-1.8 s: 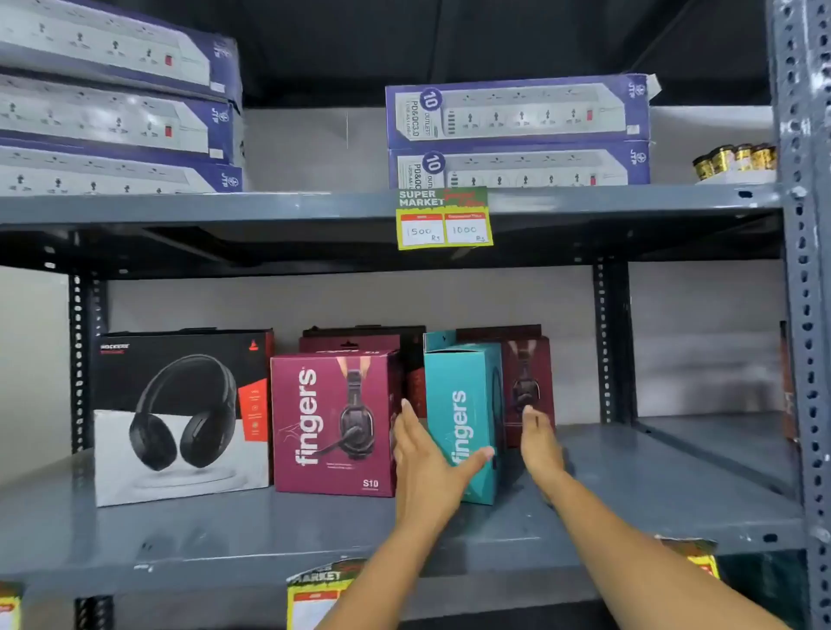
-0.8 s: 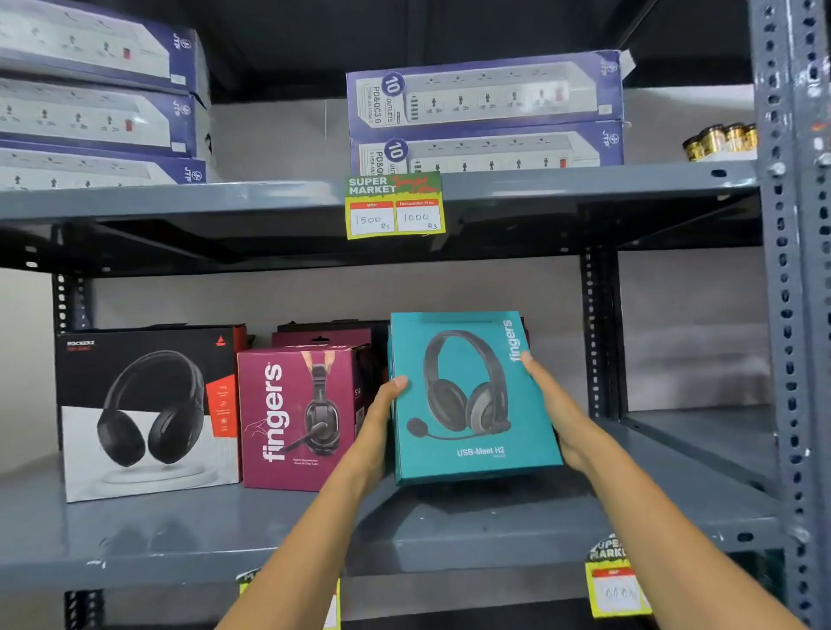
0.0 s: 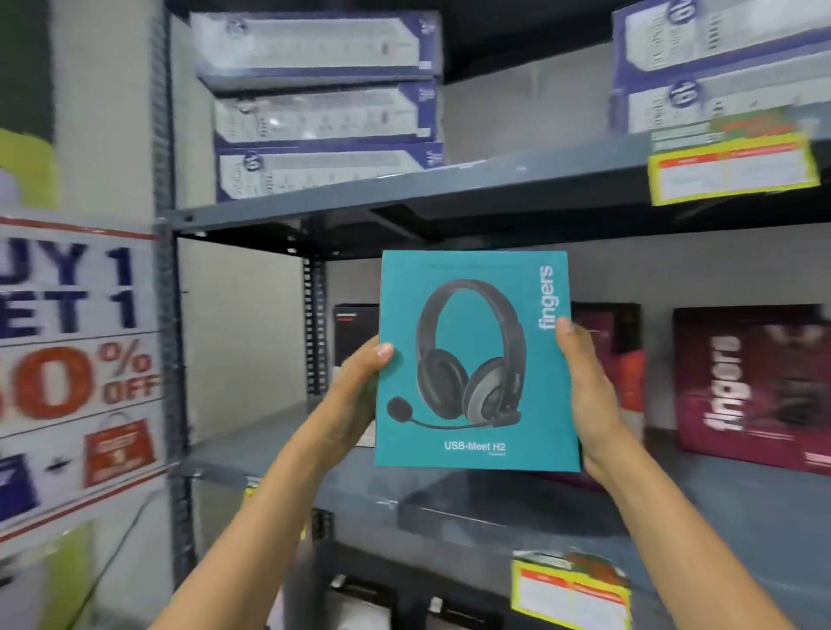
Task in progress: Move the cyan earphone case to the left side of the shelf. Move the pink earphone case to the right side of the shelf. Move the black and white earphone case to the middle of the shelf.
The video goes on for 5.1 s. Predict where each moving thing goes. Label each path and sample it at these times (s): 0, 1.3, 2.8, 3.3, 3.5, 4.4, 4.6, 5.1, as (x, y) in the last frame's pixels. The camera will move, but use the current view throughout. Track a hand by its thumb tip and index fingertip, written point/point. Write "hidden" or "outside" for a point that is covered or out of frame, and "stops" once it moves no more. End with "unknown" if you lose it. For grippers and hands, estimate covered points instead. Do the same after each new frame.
cyan Fingers headset box: (476, 360) (267, 396) stops
pink Fingers headset box: (595, 390) (595, 390) (581, 370) (762, 405) (812, 421) (733, 410) stops
black and white headphone box: (356, 357) (356, 357) (356, 357) (356, 357) (356, 357) (356, 357) (406, 378) (426, 376)
left hand: (397, 349)/(420, 346) (359, 348)/(356, 315) (501, 346)/(508, 333) (660, 377)/(660, 359) (703, 392)/(707, 373) (372, 353)/(372, 336) (355, 376)/(327, 359) (340, 380)/(349, 374)
right hand: (560, 324)/(537, 327) (513, 313)/(511, 295) (674, 348)/(676, 335) outside outside (541, 344)/(536, 327) (484, 371)/(483, 360) (486, 382)/(475, 373)

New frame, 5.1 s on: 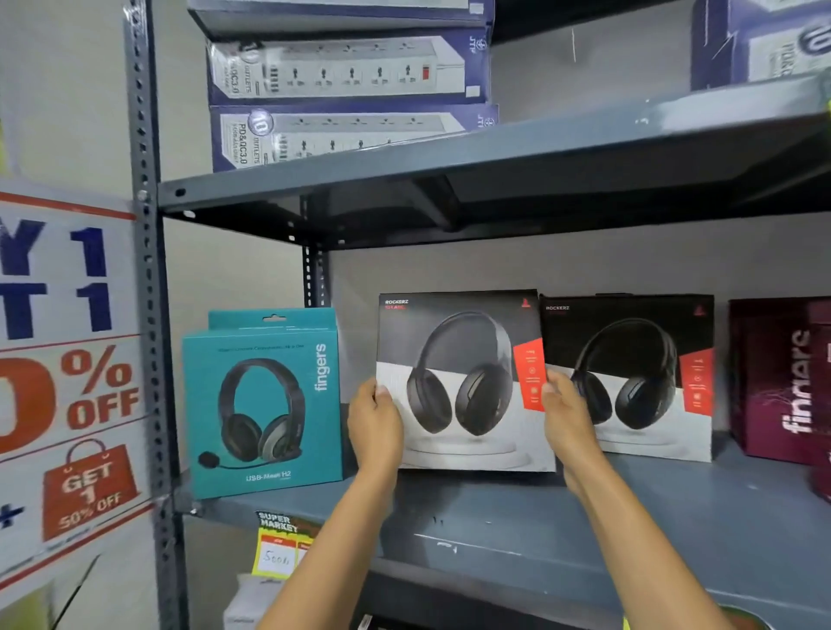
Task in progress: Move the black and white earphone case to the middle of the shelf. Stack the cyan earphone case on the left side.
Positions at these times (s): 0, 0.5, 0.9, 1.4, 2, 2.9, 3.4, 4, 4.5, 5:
cyan Fingers headset box: (264, 409) (264, 409) (264, 409) (264, 409) (264, 409) (355, 371) (416, 399) (409, 395) (383, 411) (402, 412)
black and white headphone box: (462, 381) (486, 384) (573, 369) (669, 401) (660, 406) stops
left hand: (375, 390)/(382, 381) (377, 388)/(388, 369) (463, 381)/(475, 361) (554, 421)/(568, 397) (310, 361)/(308, 325) (247, 354)/(251, 341) (328, 360)/(337, 381) (352, 381)/(362, 398) (322, 385)/(343, 407) (400, 307)/(364, 266)
right hand: (548, 388)/(530, 378) (590, 387)/(568, 370) (695, 389)/(673, 362) (823, 436)/(792, 394) (488, 359)/(483, 326) (394, 345)/(400, 337) (480, 373)/(468, 373) (458, 375)/(432, 399) (447, 393)/(431, 407) (625, 306)/(609, 282)

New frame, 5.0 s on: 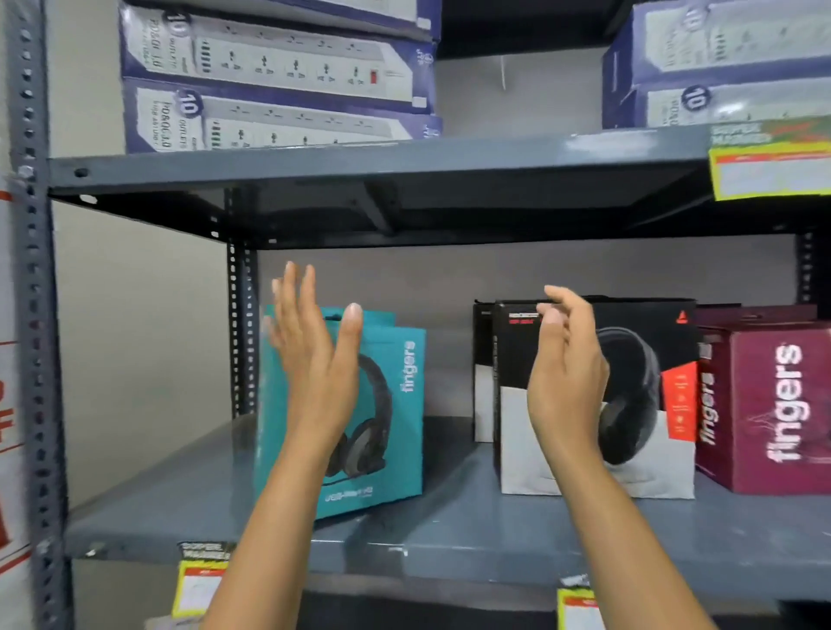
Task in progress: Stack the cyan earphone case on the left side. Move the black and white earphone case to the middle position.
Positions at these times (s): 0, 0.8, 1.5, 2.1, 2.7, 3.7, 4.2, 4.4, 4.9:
cyan Fingers headset box: (353, 418) (325, 414) (316, 417) stops
black and white headphone box: (600, 397) (600, 397) (600, 397) (600, 397) (562, 396) (545, 406) stops
left hand: (352, 311)/(311, 267) (259, 403)/(297, 417) (251, 406)/(288, 418) (438, 353)/(423, 314) (487, 401)/(504, 417) (445, 424)/(478, 432) (441, 416)/(465, 412) (488, 367)/(445, 332) (733, 376)/(695, 349)
right hand: (559, 311)/(544, 290) (399, 392)/(358, 422) (394, 397)/(355, 426) (688, 379)/(684, 348) (625, 390)/(605, 414) (613, 411)/(610, 438) (633, 406)/(604, 422) (712, 364)/(692, 336) outside

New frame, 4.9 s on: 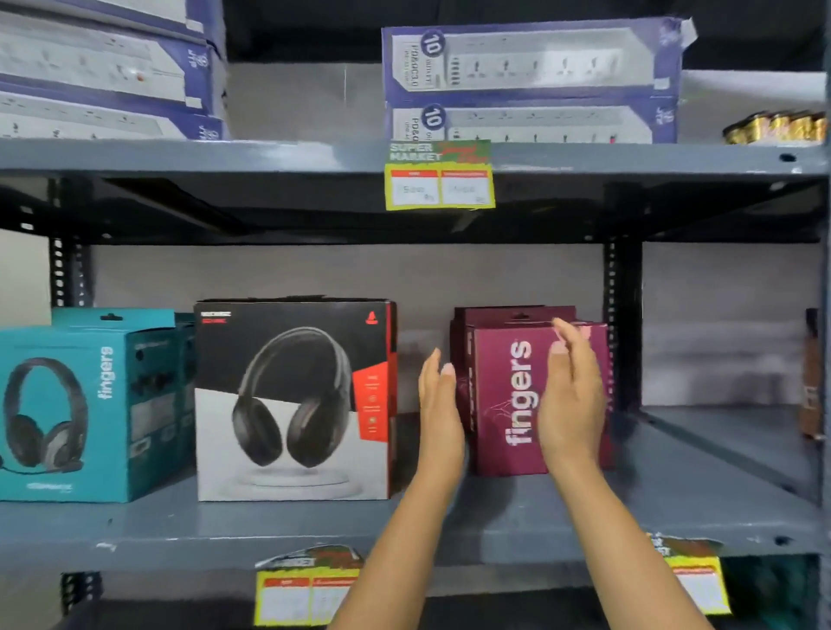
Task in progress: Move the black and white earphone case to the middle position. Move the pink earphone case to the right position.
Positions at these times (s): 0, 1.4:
left hand: (449, 368)/(438, 344) (447, 398)/(487, 415)
right hand: (562, 343)/(553, 316) (576, 402)/(557, 413)

